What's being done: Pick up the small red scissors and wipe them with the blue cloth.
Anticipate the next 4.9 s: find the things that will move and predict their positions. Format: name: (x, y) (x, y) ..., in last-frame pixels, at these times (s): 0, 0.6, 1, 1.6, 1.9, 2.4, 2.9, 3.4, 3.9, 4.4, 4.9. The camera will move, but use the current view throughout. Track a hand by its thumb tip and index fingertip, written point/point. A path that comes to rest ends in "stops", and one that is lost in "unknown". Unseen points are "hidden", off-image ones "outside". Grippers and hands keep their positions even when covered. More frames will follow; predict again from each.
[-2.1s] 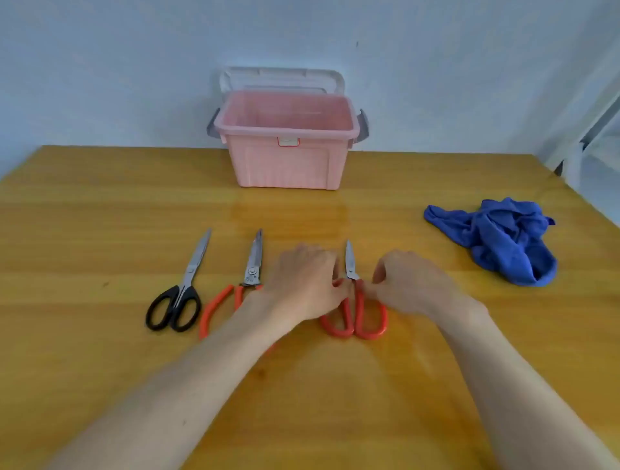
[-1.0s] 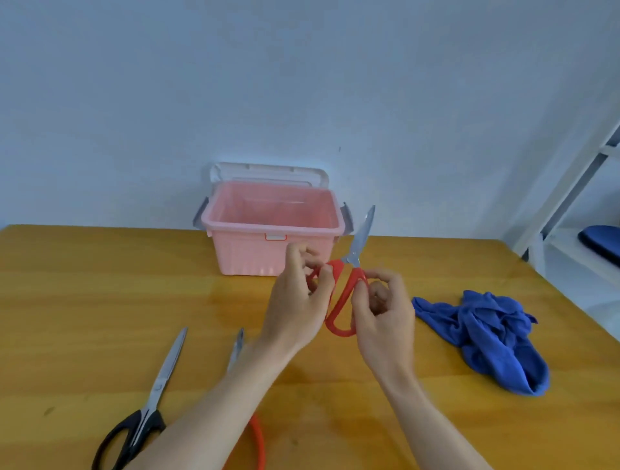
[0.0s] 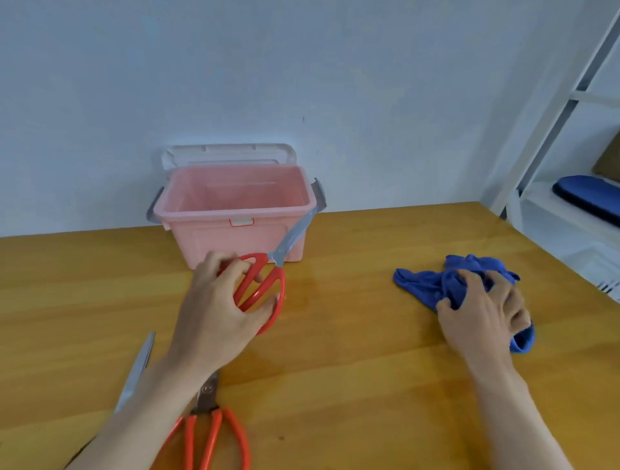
small red-handled scissors: (272, 263) (271, 298) (243, 324) (230, 318) (229, 324) (233, 349) (245, 346) (292, 304) (245, 328) (229, 311) (210, 307)
blue cloth: (467, 289) (343, 314) (300, 331) (279, 335) (265, 349) (245, 376) (253, 382) (297, 350) (274, 376) (267, 384) (296, 362)
left hand: (281, 299)/(259, 273) (291, 346)/(255, 291) (277, 379)/(239, 325) (274, 405)/(208, 316) (266, 397)/(210, 316) (274, 388)/(237, 301) (261, 407)/(233, 334) (224, 327)/(191, 317) (280, 370)/(252, 323) (264, 359)/(234, 296) (241, 345)/(212, 281)
right hand: (447, 302)/(459, 277) (356, 275)/(362, 285) (315, 282)/(312, 299) (303, 297)/(283, 291) (295, 333)/(281, 326) (245, 360)/(227, 332) (248, 341)/(244, 339) (309, 297)/(301, 291) (261, 333)/(257, 323) (255, 346)/(256, 315) (297, 317)/(285, 289)

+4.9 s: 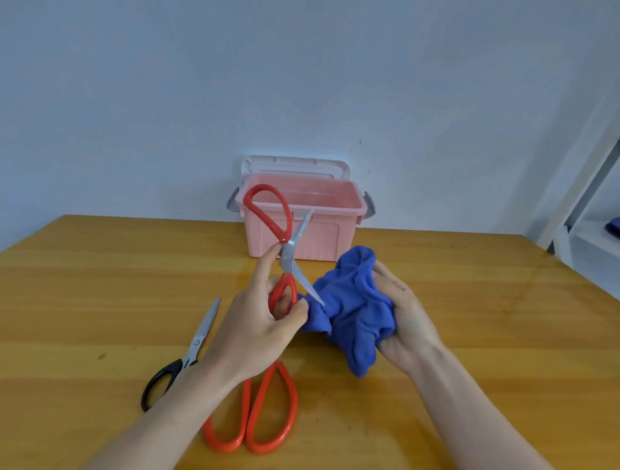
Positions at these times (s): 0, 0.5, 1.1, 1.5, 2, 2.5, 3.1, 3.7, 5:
small red-handled scissors: (288, 257) (322, 280) (341, 280) (338, 275) (345, 275) (343, 279) (340, 278) (343, 273) (331, 278)
blue cloth: (353, 306) (337, 336) (336, 331) (333, 326) (337, 326) (336, 327) (336, 329) (335, 328) (338, 335)
left hand: (304, 295)/(292, 236) (322, 331)/(327, 270) (328, 327)/(296, 333) (327, 322)/(306, 334) (334, 322)/(316, 330) (332, 329)/(316, 334) (325, 327)/(307, 336) (328, 323)/(305, 328) (323, 322)/(304, 325)
right hand: (356, 271)/(343, 259) (324, 294)/(311, 303) (327, 287)/(318, 298) (327, 282)/(315, 292) (335, 277)/(320, 291) (327, 288)/(317, 288) (327, 286)/(314, 299) (331, 275)/(320, 300) (328, 295)/(320, 296)

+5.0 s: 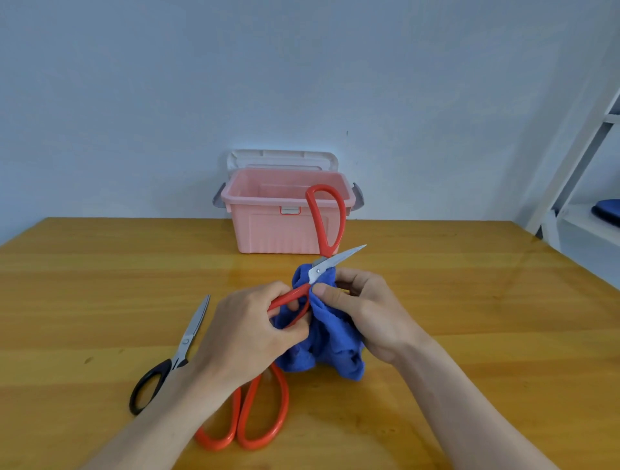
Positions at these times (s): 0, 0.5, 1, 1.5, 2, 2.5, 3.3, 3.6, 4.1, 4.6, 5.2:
small red-handled scissors: (318, 270) (314, 280) (282, 257) (295, 263) (308, 281) (300, 287) (291, 289) (297, 288) (287, 287) (288, 292) (286, 298)
blue cloth: (327, 328) (332, 332) (339, 314) (321, 307) (330, 311) (332, 317) (320, 323) (328, 321) (317, 326) (317, 332) (317, 336)
left hand: (311, 315)/(292, 319) (306, 320)/(292, 319) (290, 294)/(273, 302) (310, 301)/(291, 310) (321, 317)/(313, 316) (263, 260)/(320, 287) (274, 260)/(291, 306) (282, 263)/(320, 291) (275, 252)/(292, 304) (281, 263)/(308, 318) (282, 267)/(301, 325)
right hand: (316, 287)/(308, 289) (318, 283)/(316, 296) (345, 267)/(331, 274) (327, 279)/(308, 265) (324, 272)/(311, 276) (309, 288)/(299, 280) (306, 286)/(299, 288) (309, 286)/(303, 285) (304, 291)/(301, 297) (305, 295)/(301, 303) (303, 298)/(305, 302)

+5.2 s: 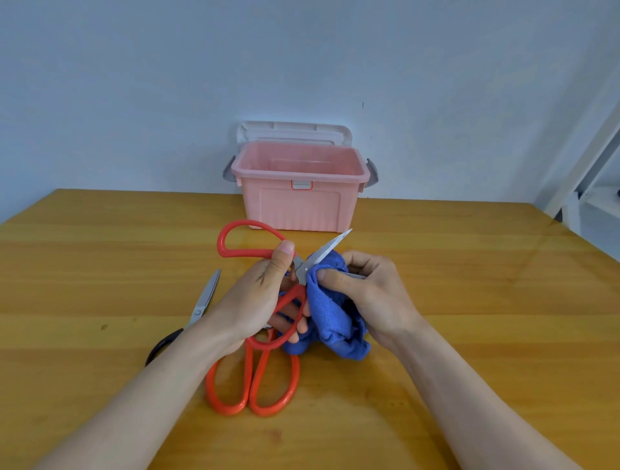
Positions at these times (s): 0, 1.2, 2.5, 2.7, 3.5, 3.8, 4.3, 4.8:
small red-handled scissors: (299, 271) (297, 270) (289, 262) (288, 263) (277, 256) (276, 257) (282, 253) (298, 259)
blue cloth: (329, 310) (331, 310) (331, 304) (332, 305) (337, 295) (347, 277) (318, 298) (328, 295)
left hand: (296, 241)/(313, 299) (291, 236)/(307, 291) (281, 229)/(300, 281) (281, 228)/(297, 277) (268, 224)/(285, 276) (269, 223)/(286, 287) (270, 222)/(301, 275) (282, 237)/(328, 272)
right hand: (316, 272)/(318, 276) (326, 272)/(319, 276) (322, 268)/(329, 274) (322, 266)/(339, 277) (347, 252)/(335, 250) (369, 240)/(370, 231) (325, 279)/(302, 263) (312, 268)/(307, 259)

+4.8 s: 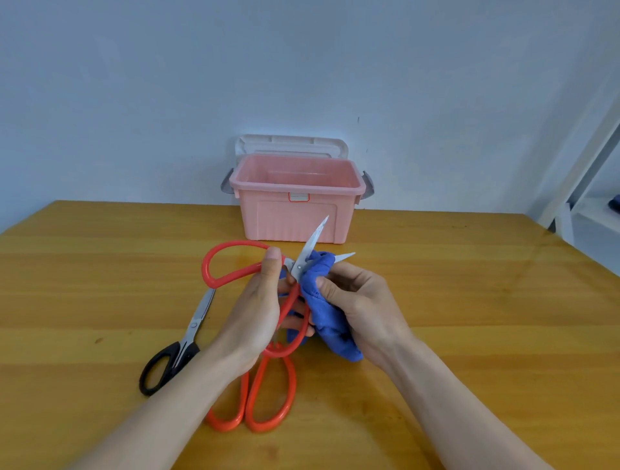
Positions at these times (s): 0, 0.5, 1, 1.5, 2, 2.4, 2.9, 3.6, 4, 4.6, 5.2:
small red-handled scissors: (294, 270) (307, 271) (299, 273) (298, 269) (303, 269) (301, 272) (294, 266) (282, 261) (277, 260) (286, 275) (294, 304)
blue cloth: (325, 307) (335, 300) (325, 303) (337, 298) (342, 302) (330, 310) (337, 302) (343, 292) (328, 299) (338, 314) (342, 287)
left hand: (279, 250)/(325, 284) (291, 249)/(330, 294) (284, 248)/(326, 288) (282, 241)/(310, 296) (286, 243)/(308, 294) (285, 247)/(321, 296) (277, 237)/(305, 296) (258, 229)/(292, 290) (258, 232)/(291, 291) (270, 238)/(284, 286) (297, 267)/(293, 332)
right hand: (309, 280)/(304, 271) (320, 268)/(315, 279) (307, 271)/(301, 282) (327, 267)/(314, 265) (329, 272)/(317, 269) (313, 279)/(307, 286) (331, 265)/(318, 261) (358, 257)/(344, 256) (331, 257)/(328, 259) (350, 282)/(349, 292) (360, 252)/(365, 253)

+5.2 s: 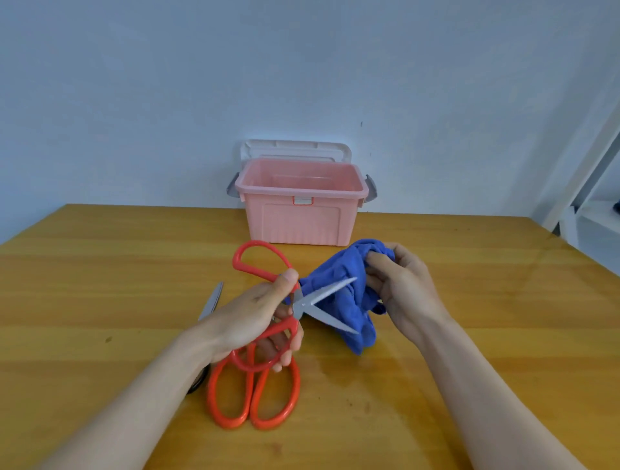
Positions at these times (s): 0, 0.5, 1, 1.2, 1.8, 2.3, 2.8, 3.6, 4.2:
small red-handled scissors: (297, 305) (300, 314) (298, 313) (298, 316) (298, 314) (305, 319) (304, 317) (295, 312) (294, 309)
blue cloth: (345, 289) (330, 298) (335, 302) (328, 305) (325, 308) (329, 311) (330, 310) (325, 319) (326, 325)
left hand: (301, 269)/(297, 333) (306, 279)/(295, 329) (306, 281)/(287, 330) (306, 282)/(287, 327) (308, 281)/(289, 325) (317, 284)/(295, 332) (310, 280)/(282, 329) (302, 270)/(279, 323) (298, 269)/(275, 317)
right hand: (363, 254)/(367, 256) (326, 291)/(336, 289) (337, 273)/(336, 254) (330, 274)/(317, 272) (316, 308)/(311, 285) (320, 315)/(332, 317) (333, 314)/(330, 313) (300, 303)/(306, 295) (308, 297)/(307, 293)

